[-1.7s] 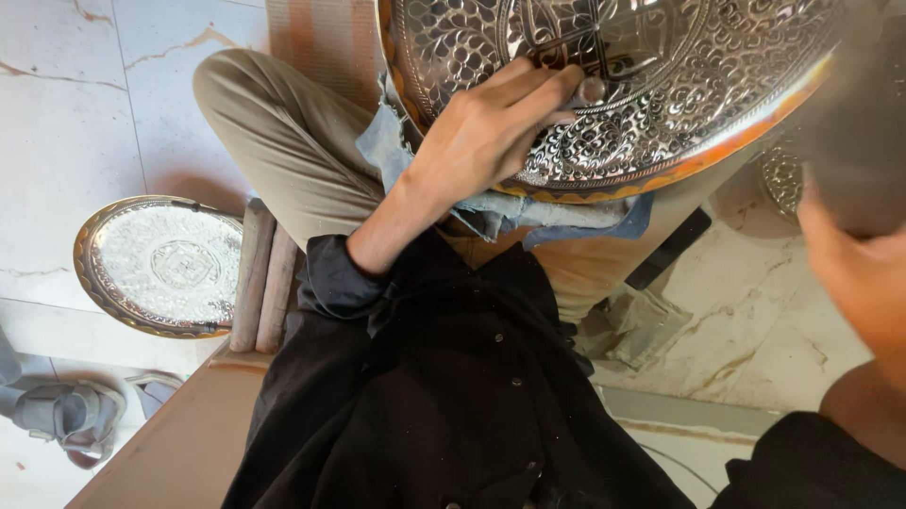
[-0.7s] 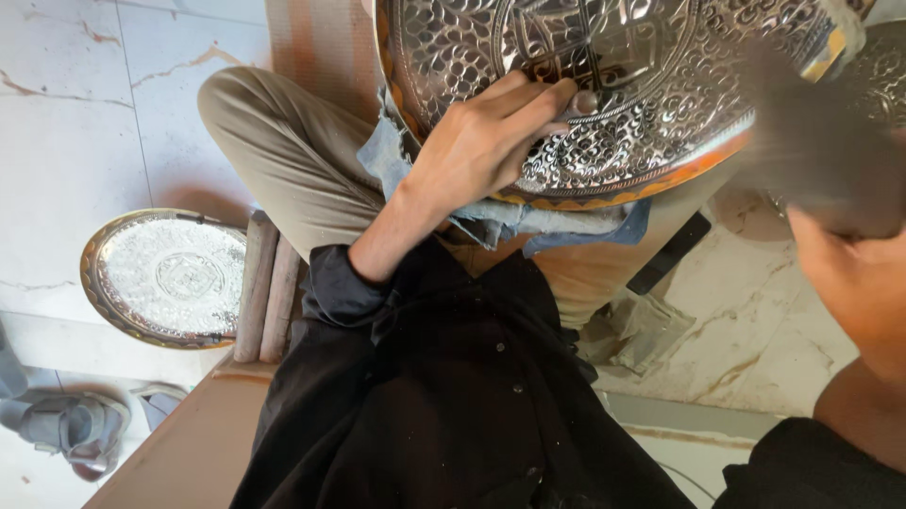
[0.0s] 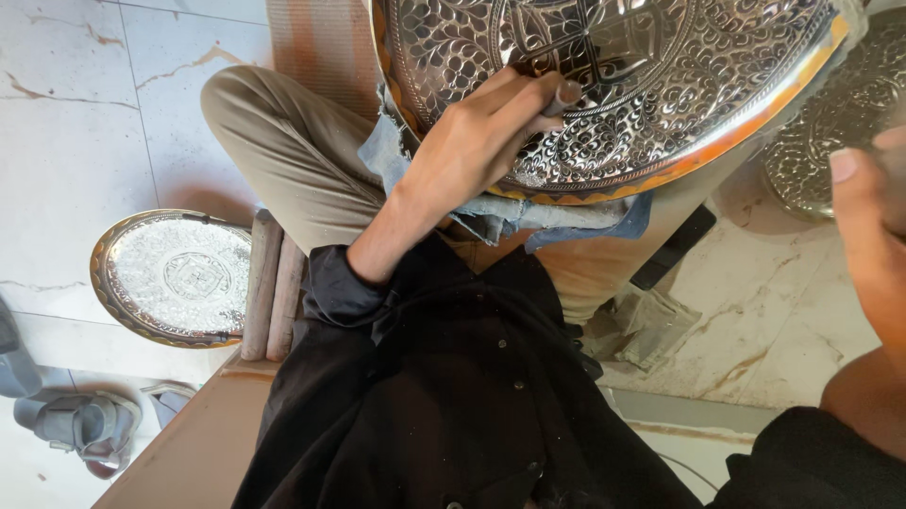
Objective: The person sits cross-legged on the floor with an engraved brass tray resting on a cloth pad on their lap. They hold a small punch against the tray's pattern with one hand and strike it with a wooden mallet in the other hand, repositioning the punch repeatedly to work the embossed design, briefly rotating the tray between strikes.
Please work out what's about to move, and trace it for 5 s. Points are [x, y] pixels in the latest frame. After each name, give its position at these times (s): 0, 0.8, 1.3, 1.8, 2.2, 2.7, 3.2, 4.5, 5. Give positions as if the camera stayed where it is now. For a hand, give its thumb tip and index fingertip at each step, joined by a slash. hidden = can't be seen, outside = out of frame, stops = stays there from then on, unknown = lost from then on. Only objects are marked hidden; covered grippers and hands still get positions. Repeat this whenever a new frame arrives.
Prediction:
dark wooden mallet stick: [896, 191] [832, 166] [793, 215] [841, 187] [838, 182] [729, 176] [827, 188] [872, 243] [777, 196]
small metal punch: [562, 96] [581, 104] [608, 109] [602, 109] [602, 110] [599, 109] [605, 106] [600, 104] [610, 119]
left hand: [549, 120]/[560, 82] [537, 129]/[573, 89] [550, 123]/[594, 102] [543, 122]/[588, 100] [542, 126]/[585, 103] [547, 119]/[582, 103] [546, 122]/[583, 102] [559, 124]/[592, 90] [563, 126]/[604, 110]
right hand: [827, 192]/[842, 179] [766, 192]/[807, 180] [744, 232]/[794, 227] [772, 225]/[830, 224] [793, 234]/[828, 219] [785, 227]/[817, 212] [765, 227]/[807, 210] [760, 222]/[782, 221] [749, 235]/[784, 235]

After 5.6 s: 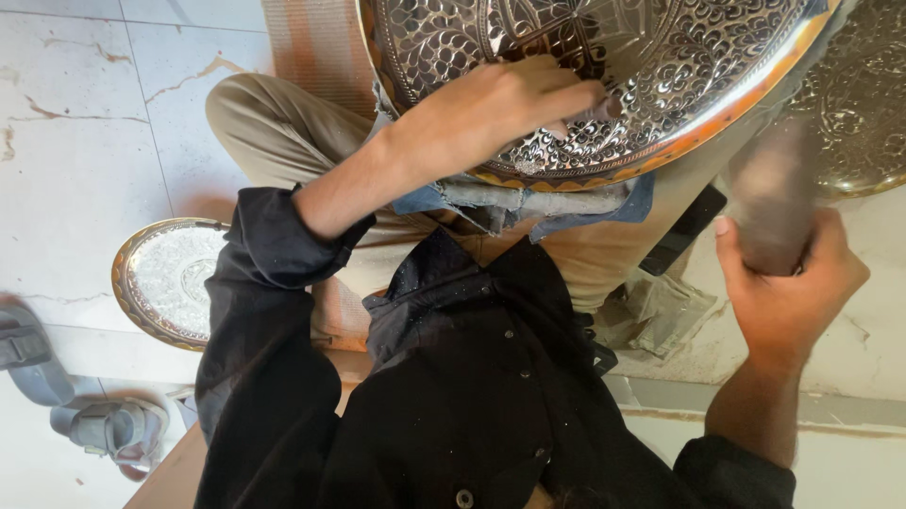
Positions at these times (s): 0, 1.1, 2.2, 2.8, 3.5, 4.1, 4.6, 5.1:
dark wooden mallet stick: [774, 202] [773, 196] [705, 173] [757, 197] [713, 180] [708, 201] [710, 210] [682, 207]
small metal punch: [596, 110] [594, 116] [587, 119] [595, 123] [592, 115] [598, 116] [598, 144] [587, 145]
left hand: [543, 118]/[594, 91] [532, 126]/[583, 98] [526, 131]/[586, 103] [531, 128]/[593, 100] [529, 135]/[587, 103] [552, 122]/[598, 102] [545, 130]/[598, 121] [538, 120]/[598, 119]
right hand: [715, 226]/[757, 229] [751, 220]/[792, 209] [755, 221]/[785, 209] [742, 225]/[782, 219] [736, 217]/[767, 209] [720, 246]/[750, 244] [685, 247]/[723, 248] [718, 244]/[732, 246]

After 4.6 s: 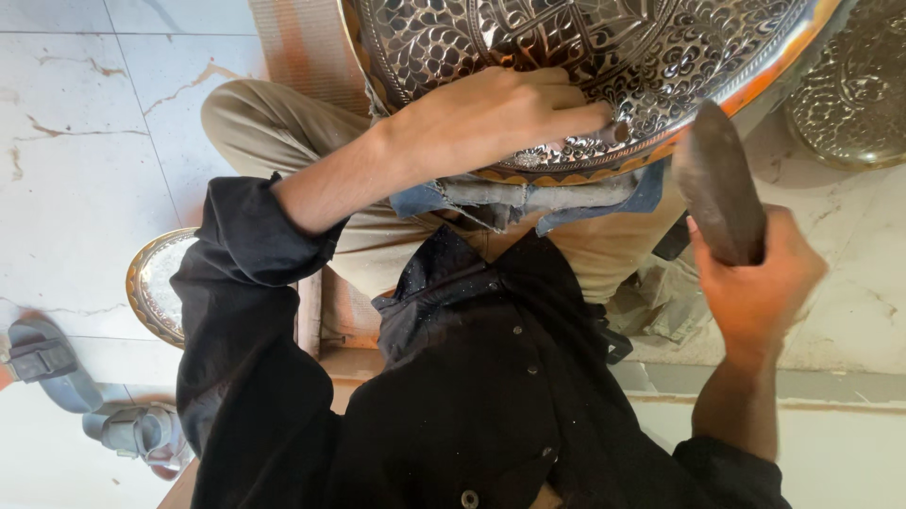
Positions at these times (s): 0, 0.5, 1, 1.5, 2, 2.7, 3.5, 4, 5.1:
dark wooden mallet stick: [723, 191] [694, 190] [715, 189] [719, 185] [762, 198] [783, 200] [691, 176] [772, 200] [694, 204]
small metal punch: [603, 131] [591, 133] [602, 137] [583, 135] [591, 135] [596, 134] [591, 137] [599, 138] [597, 151]
left hand: [547, 120]/[602, 108] [539, 110]/[602, 106] [536, 110]/[599, 112] [526, 111]/[595, 116] [537, 116]/[590, 117] [544, 125]/[592, 120] [564, 135]/[597, 125] [552, 130]/[599, 117] [587, 142]/[621, 137]
right hand: [698, 231]/[738, 230] [733, 226]/[748, 228] [723, 227]/[749, 225] [707, 221]/[740, 207] [700, 212]/[728, 212] [706, 201]/[733, 204] [710, 208]/[733, 203] [718, 217]/[749, 204] [707, 229]/[724, 227]

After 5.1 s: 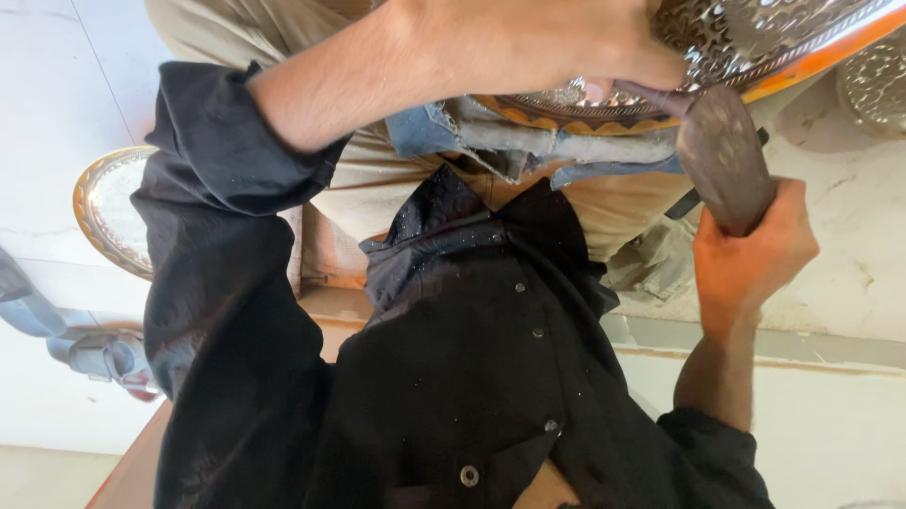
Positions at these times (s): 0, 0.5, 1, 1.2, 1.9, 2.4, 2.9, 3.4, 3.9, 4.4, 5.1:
dark wooden mallet stick: [726, 165] [804, 195] [793, 205] [779, 176] [823, 196] [766, 158] [847, 171] [860, 208] [787, 198] [740, 158] [806, 199]
small metal punch: [651, 96] [654, 85] [647, 88] [645, 89] [638, 89] [632, 84] [632, 82] [633, 84] [632, 87] [632, 91] [634, 96]
left hand: [641, 84]/[685, 81] [625, 82]/[676, 62] [642, 62]/[658, 66] [641, 76]/[632, 82] [601, 79]/[652, 63] [592, 74]/[643, 63] [599, 75]/[643, 61] [590, 70]/[631, 68] [581, 74]/[639, 63] [588, 80]/[639, 78] [595, 93]/[643, 78]
right hand: [733, 194]/[755, 195] [727, 206]/[746, 209] [710, 205]/[732, 210] [711, 193]/[755, 207] [736, 198]/[751, 208] [711, 179]/[750, 195] [742, 187]/[760, 188] [751, 190]/[775, 191] [740, 182]/[766, 187] [733, 192]/[760, 185] [735, 181]/[764, 184]

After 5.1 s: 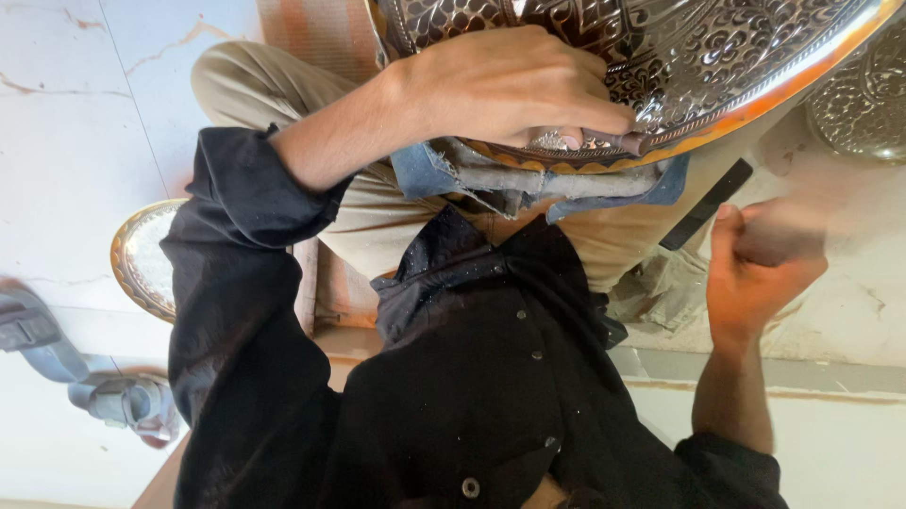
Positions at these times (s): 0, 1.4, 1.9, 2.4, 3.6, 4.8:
dark wooden mallet stick: [786, 226] [856, 108] [835, 65] [776, 104] [579, 50] [625, 50]
small metal punch: [612, 141] [313, 23] [338, 13] [314, 31] hidden hidden
large engraved brass tray: [616, 14] outside outside outside stops
left hand: [578, 140]/[617, 126] [375, 35]/[331, 1] [385, 14]/outside [375, 43]/[333, 13] [475, 106]/[460, 70] [478, 105]/[470, 88]
right hand: [719, 213]/[746, 215] [741, 157]/[787, 141] [718, 111]/[801, 70] [707, 163]/[759, 148] [679, 72]/outside [801, 76]/outside

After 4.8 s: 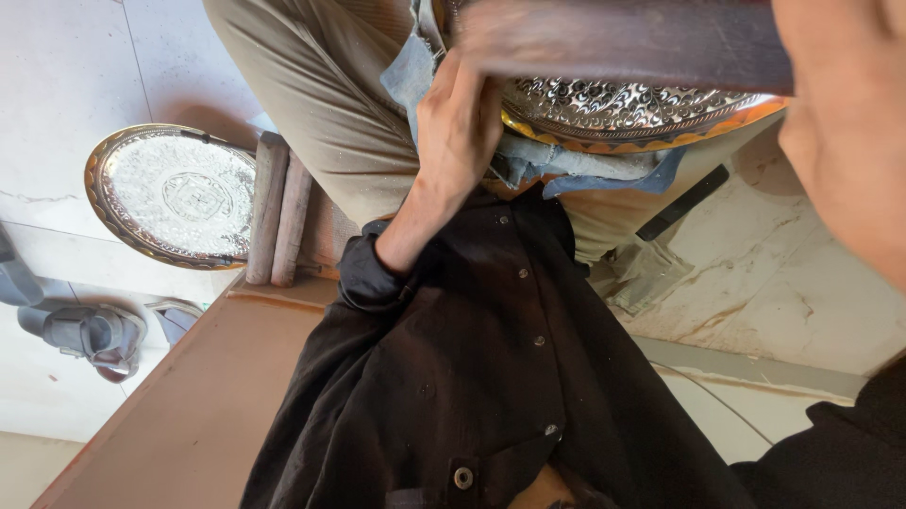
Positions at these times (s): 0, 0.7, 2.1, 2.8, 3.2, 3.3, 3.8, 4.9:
dark wooden mallet stick: [651, 40] [686, 39] [668, 34] [680, 24] [681, 29] [673, 11] outside [667, 20]
left hand: [499, 71]/[495, 53] [506, 65]/[492, 39] [489, 65]/[487, 35] [479, 64]/[475, 25] [492, 72]/[488, 52] [490, 74]/[492, 42] [496, 68]/[494, 18] [491, 67]/[500, 29]
right hand: [800, 90]/[777, 1] [801, 84]/[782, 8] [813, 75]/[840, 24] [832, 39]/outside [811, 83]/[832, 10] [803, 78]/[829, 10] [759, 38]/outside [778, 77]/[783, 9]

